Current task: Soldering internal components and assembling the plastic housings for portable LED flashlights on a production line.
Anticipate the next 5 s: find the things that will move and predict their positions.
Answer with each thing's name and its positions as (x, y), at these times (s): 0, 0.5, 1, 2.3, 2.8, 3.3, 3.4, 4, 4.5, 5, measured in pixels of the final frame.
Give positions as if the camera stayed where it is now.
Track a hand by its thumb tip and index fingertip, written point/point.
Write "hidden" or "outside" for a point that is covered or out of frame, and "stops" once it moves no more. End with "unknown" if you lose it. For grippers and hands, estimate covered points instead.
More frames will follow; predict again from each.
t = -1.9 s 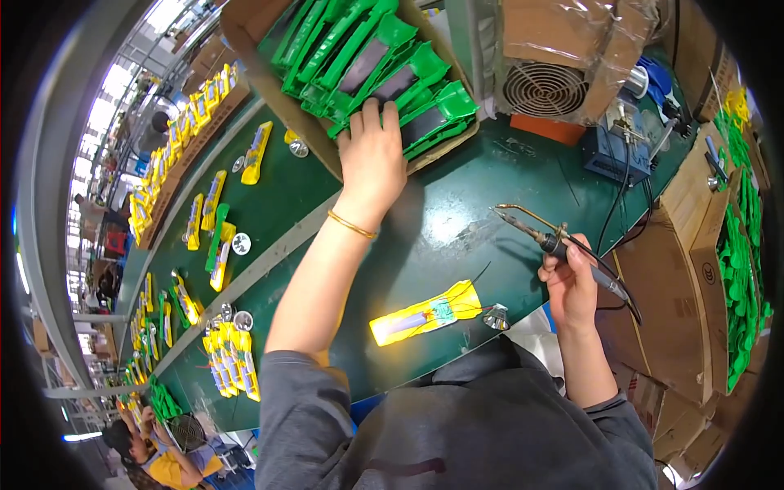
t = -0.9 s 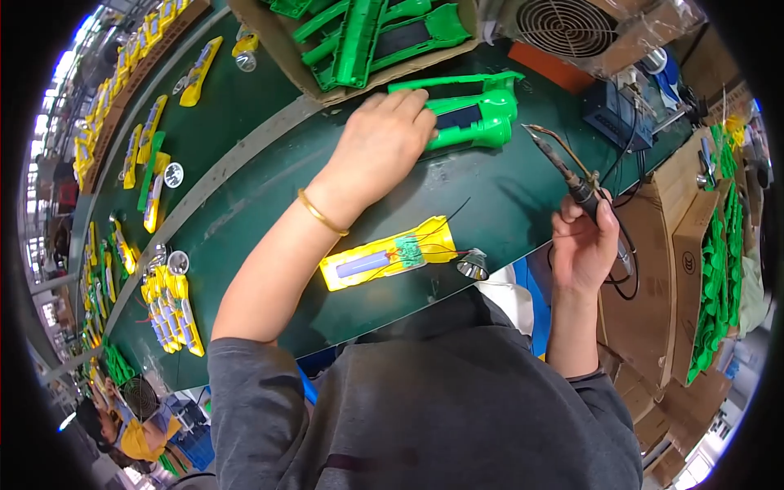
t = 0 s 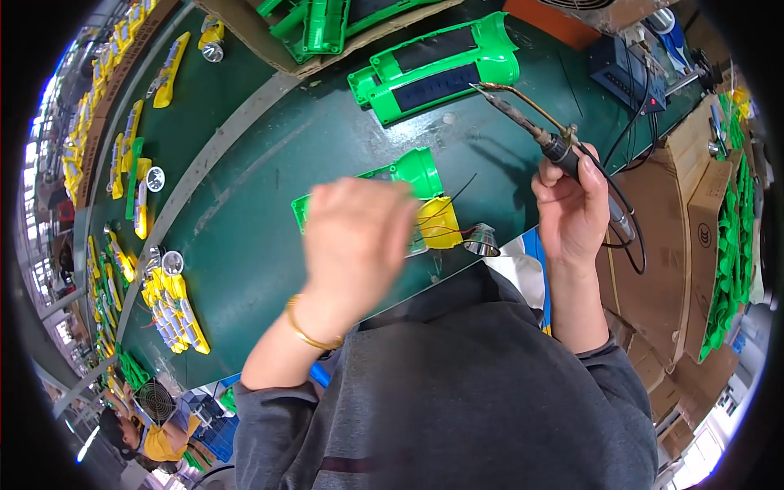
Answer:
soldering iron with solder feed tube: (561, 152) (557, 153) (451, 162) (454, 201) (457, 204) (467, 197) (475, 191) (520, 171) (522, 150) (583, 152)
green housing half with solar panel: (382, 179) (382, 179) (386, 200) (397, 207) (404, 204) (411, 199) (413, 197) (427, 192) (452, 173) (466, 167)
left hand: (404, 208)/(405, 198) (465, 224)/(472, 214) (344, 228)/(339, 222) (352, 235)/(357, 226) (359, 227)/(359, 223) (365, 222)/(364, 219) (365, 221)/(366, 217) (365, 212)/(363, 198) (472, 222)/(475, 211) (467, 182)/(470, 179)
right hand: (587, 162)/(571, 150) (587, 161)/(566, 149) (466, 155)/(459, 157) (458, 210)/(464, 195) (458, 212)/(463, 195) (468, 203)/(475, 188) (479, 199)/(484, 185) (535, 176)/(531, 163) (544, 148)/(533, 143) (602, 150)/(589, 141)

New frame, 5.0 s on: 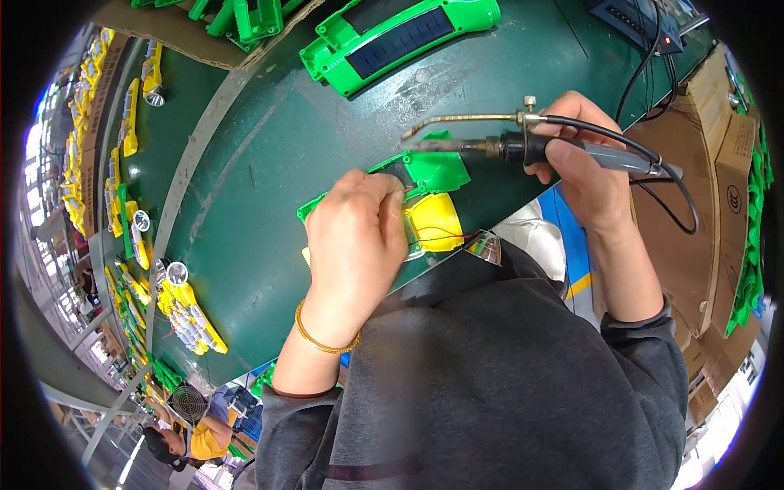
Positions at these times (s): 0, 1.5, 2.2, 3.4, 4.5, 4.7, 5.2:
soldering iron with solder feed tube: (524, 148) (542, 114) (579, 106) (582, 118) (573, 114) (563, 104) (568, 107)
yellow flashlight half with battery and reflector: (423, 228) (423, 228) (416, 218) (141, 194) stops
yellow flashlight half with battery and reflector: hidden hidden hidden (154, 61) (198, 192) (211, 199) (259, 171)
yellow flashlight half with battery and reflector: hidden hidden hidden (127, 123) (241, 213) (252, 215) (234, 203)
green housing half with solar panel: (390, 179) (390, 179) (418, 161) (127, 188) stops
left hand: (392, 195)/(395, 191) (406, 171)/(401, 181) (373, 186)/(364, 163) (155, 80)/(127, 83) (222, 221)/(201, 218) (257, 225)/(202, 230) (263, 192)/(260, 222)
right hand: (548, 146)/(536, 130) (556, 109)/(551, 100) (604, 99)/(586, 96) (592, 116)/(584, 110) (590, 117)/(579, 105) (583, 107)/(572, 97) (586, 110)/(572, 98)

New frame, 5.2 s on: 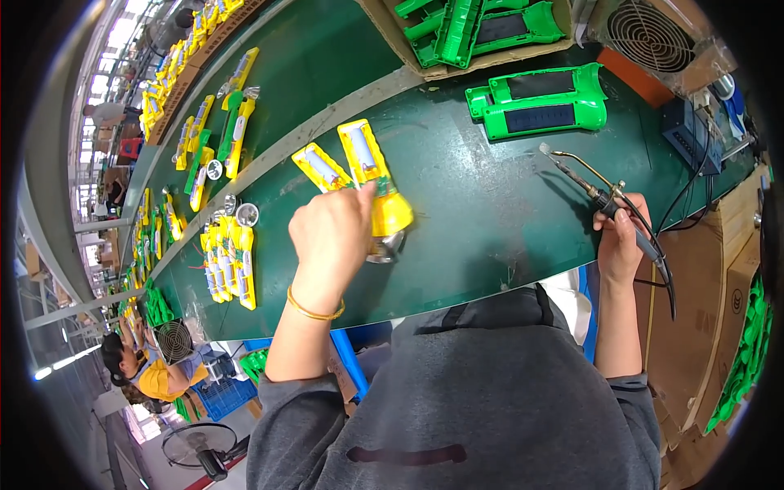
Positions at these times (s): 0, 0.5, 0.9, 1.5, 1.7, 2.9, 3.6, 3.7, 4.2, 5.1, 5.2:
soldering iron with solder feed tube: (609, 208) (621, 212) (614, 213) (550, 202) (559, 214) (570, 213) (602, 264) (596, 264) (593, 262) (655, 250) (658, 248)
yellow flashlight half with battery and reflector: (372, 174) (432, 200) (496, 223) (503, 221) (505, 222) (522, 222) (518, 224) (519, 223) (522, 222) (537, 225) (498, 243)
left hand: (368, 191)/(352, 213) (403, 192)/(429, 173) (421, 208)/(413, 180) (498, 249)/(507, 241) (497, 244)/(503, 235) (513, 239)/(518, 234) (511, 238)/(515, 231) (514, 238)/(517, 235) (515, 237)/(519, 231) (535, 218)/(535, 220) (534, 140)/(542, 115)
right hand: (621, 213)/(614, 202) (635, 220)/(629, 207) (632, 221)/(621, 208) (568, 209)/(561, 201) (577, 222)/(571, 211) (586, 219)/(581, 214) (612, 270)/(621, 261) (606, 275)/(616, 264) (600, 276)/(611, 263) (670, 257)/(660, 246) (671, 255)/(662, 245)

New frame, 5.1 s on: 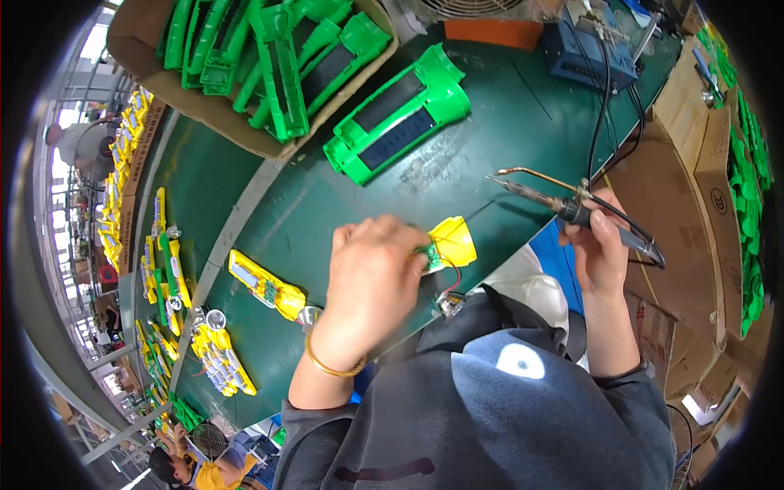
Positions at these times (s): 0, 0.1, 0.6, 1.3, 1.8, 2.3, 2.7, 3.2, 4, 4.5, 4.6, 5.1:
soldering iron with solder feed tube: (576, 213) (579, 209) (574, 197) (555, 175) (449, 207) (435, 238) (427, 233) (417, 237) (418, 234) (416, 234) (421, 232) (440, 223)
yellow flashlight half with battery and reflector: (429, 251) (392, 283) stops
green housing half with solar panel: (398, 138) (400, 133) (392, 205) (389, 204) (385, 246) (385, 243) (386, 239) (382, 238) stops
left hand: (416, 251)/(415, 253) (387, 174)/(380, 148) (374, 244)/(377, 227) (430, 270)/(431, 262) (351, 270)/(348, 267) (352, 272)/(354, 273) (354, 264)/(353, 259) (350, 263)/(354, 261) (352, 257)/(351, 258) stops
right hand: (596, 213)/(582, 205) (597, 210)/(584, 202) (591, 198)/(578, 193) (576, 178)/(558, 167) (466, 200)/(459, 197) (447, 238)/(447, 226) (437, 238)/(441, 224) (426, 244)/(432, 230) (427, 240)/(433, 226) (426, 240)/(432, 226) (429, 239)/(435, 225) (447, 227)/(454, 213)

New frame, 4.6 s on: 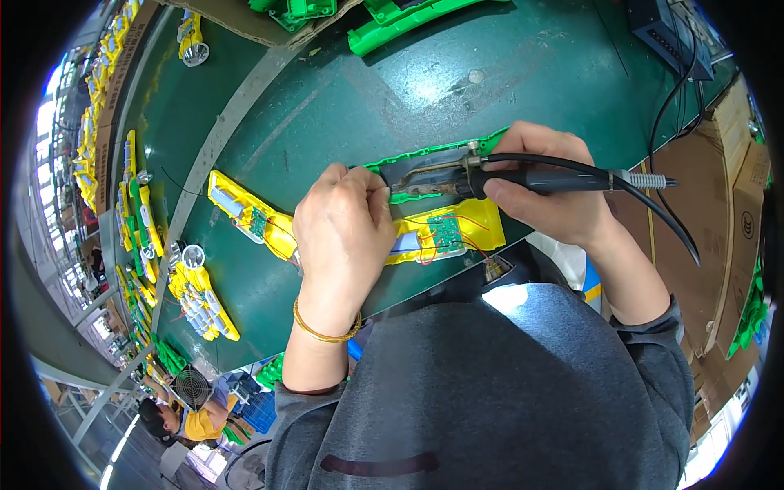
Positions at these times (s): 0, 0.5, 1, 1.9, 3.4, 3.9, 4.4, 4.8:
soldering iron with solder feed tube: (478, 181) (506, 176) (540, 159) (608, 137) (590, 124) (615, 117) (656, 127) (649, 112)
yellow flashlight half with battery and reflector: (426, 235) (426, 235) (426, 235) (426, 235) (426, 235) (426, 235) (426, 235) (470, 181)
green housing half with solar panel: (423, 174) (428, 172) (439, 169) (517, 122) (517, 122) (517, 122) (517, 122) (483, 123)
left hand: (373, 195)/(370, 195) (372, 191)/(368, 193) (348, 183)/(341, 170) (467, 167)/(468, 161) unknown
right hand: (488, 192)/(497, 175) (515, 183)/(525, 167) (554, 168)/(553, 152) (640, 135)/(619, 123) (604, 138)/(607, 120) (631, 128)/(627, 108) (676, 124)/(661, 115) (669, 115)/(654, 104)

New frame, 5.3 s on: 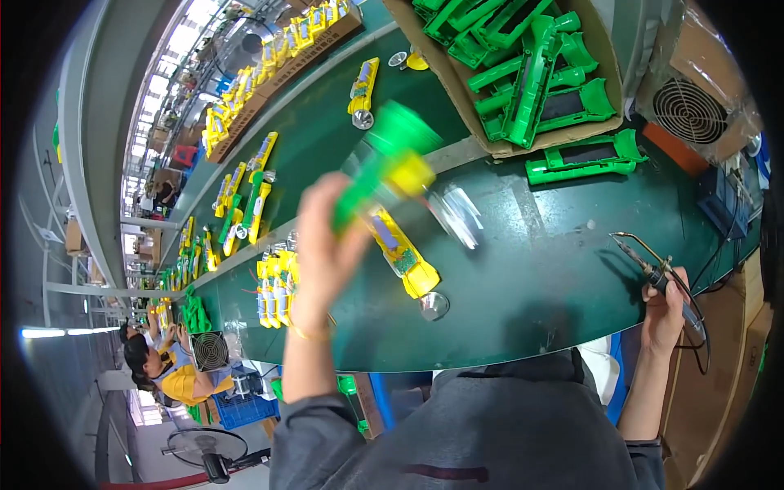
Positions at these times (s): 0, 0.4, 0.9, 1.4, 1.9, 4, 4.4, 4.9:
soldering iron with solder feed tube: (659, 279) (650, 279) (634, 285) (544, 267) (578, 287) (661, 289) (668, 282) (660, 269)
yellow flashlight half with battery and reflector: (394, 186) (309, 153) (311, 172) stops
yellow flashlight half with battery and reflector: (401, 251) (401, 251) (458, 286) (520, 295) (523, 290) stops
green housing half with solar panel: (374, 165) (297, 147) (296, 165) stops
green housing half with solar panel: (581, 171) (581, 171) (581, 171) (581, 171) (581, 171) (581, 171) (560, 181) (512, 241)
left hand: (368, 220)/(346, 181) (310, 177)/(287, 157) (450, 308)/(458, 269) (470, 310)/(478, 287) (501, 312)/(504, 299) (561, 202)/(566, 183) (505, 201)/(517, 186) (564, 271)/(572, 257)
right hand: (671, 281)/(665, 276) (663, 281)/(656, 275) (653, 288)/(644, 277) (560, 272)/(555, 264) (593, 292)/(588, 281) (676, 293)/(668, 286) (684, 286)/(676, 278) (678, 279)/(668, 262)

